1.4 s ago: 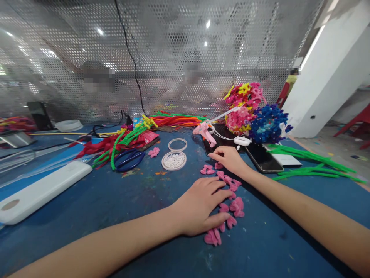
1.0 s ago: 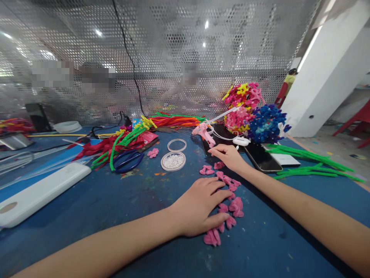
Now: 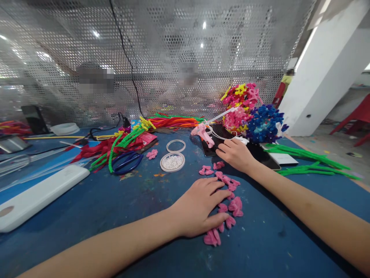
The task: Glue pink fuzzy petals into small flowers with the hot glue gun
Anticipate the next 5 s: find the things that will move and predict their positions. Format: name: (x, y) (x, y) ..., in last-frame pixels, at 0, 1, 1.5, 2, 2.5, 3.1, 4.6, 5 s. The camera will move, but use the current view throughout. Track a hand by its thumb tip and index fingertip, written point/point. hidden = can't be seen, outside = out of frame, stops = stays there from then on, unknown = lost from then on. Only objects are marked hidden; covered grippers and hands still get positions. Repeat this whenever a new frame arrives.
right hand: (219, 151)/(219, 155) (221, 144)/(223, 147) (220, 140)/(226, 151) (222, 141)/(218, 142) (223, 142)/(226, 141) (231, 132)/(236, 145) (224, 138)/(232, 148) (222, 143)/(228, 147)

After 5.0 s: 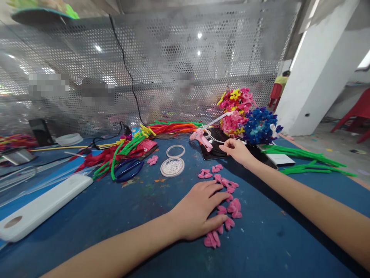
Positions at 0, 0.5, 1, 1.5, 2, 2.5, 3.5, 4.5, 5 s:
right hand: (219, 146)/(226, 150) (219, 151)/(221, 151) (220, 148)/(218, 146) (221, 147)/(220, 145) (222, 146)/(220, 147) (218, 149)/(219, 153) (229, 139)/(229, 154) (223, 172)/(226, 173) (225, 181)/(223, 180)

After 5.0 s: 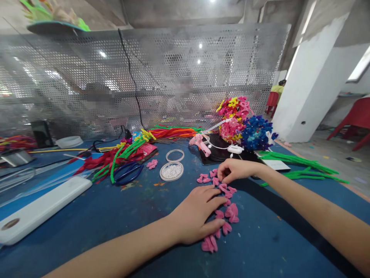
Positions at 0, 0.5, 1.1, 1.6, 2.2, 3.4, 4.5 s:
pink hot glue gun: (199, 141) (199, 141) (199, 141) (197, 142) (195, 142) (204, 141) (225, 148)
pink fuzzy petal: (223, 185) (316, 136) hidden hidden hidden hidden hidden
left hand: (225, 226)/(230, 203) (226, 231)/(230, 206) (177, 171)/(185, 168) (157, 170)/(163, 166) (157, 171)/(162, 167) (157, 173)/(161, 168) (185, 147)/(186, 143)
right hand: (223, 186)/(222, 184) (224, 157)/(222, 158) (214, 148)/(215, 144) unknown

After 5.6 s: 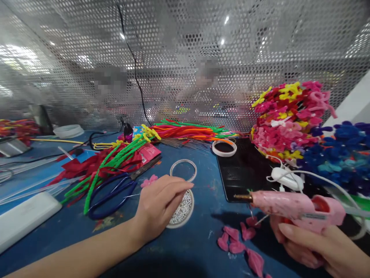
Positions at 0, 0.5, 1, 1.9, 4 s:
thin metal wire stem: (173, 191) (179, 195) (179, 197) (179, 197) (182, 198)
left hand: (182, 191)/(193, 189) (192, 198)/(200, 199) (193, 195)/(200, 198) (195, 198)/(202, 201) (199, 200)/(203, 203)
right hand: (277, 224)/(278, 241) (272, 228)/(286, 251) (274, 223)/(280, 243) (269, 224)/(285, 250) unknown

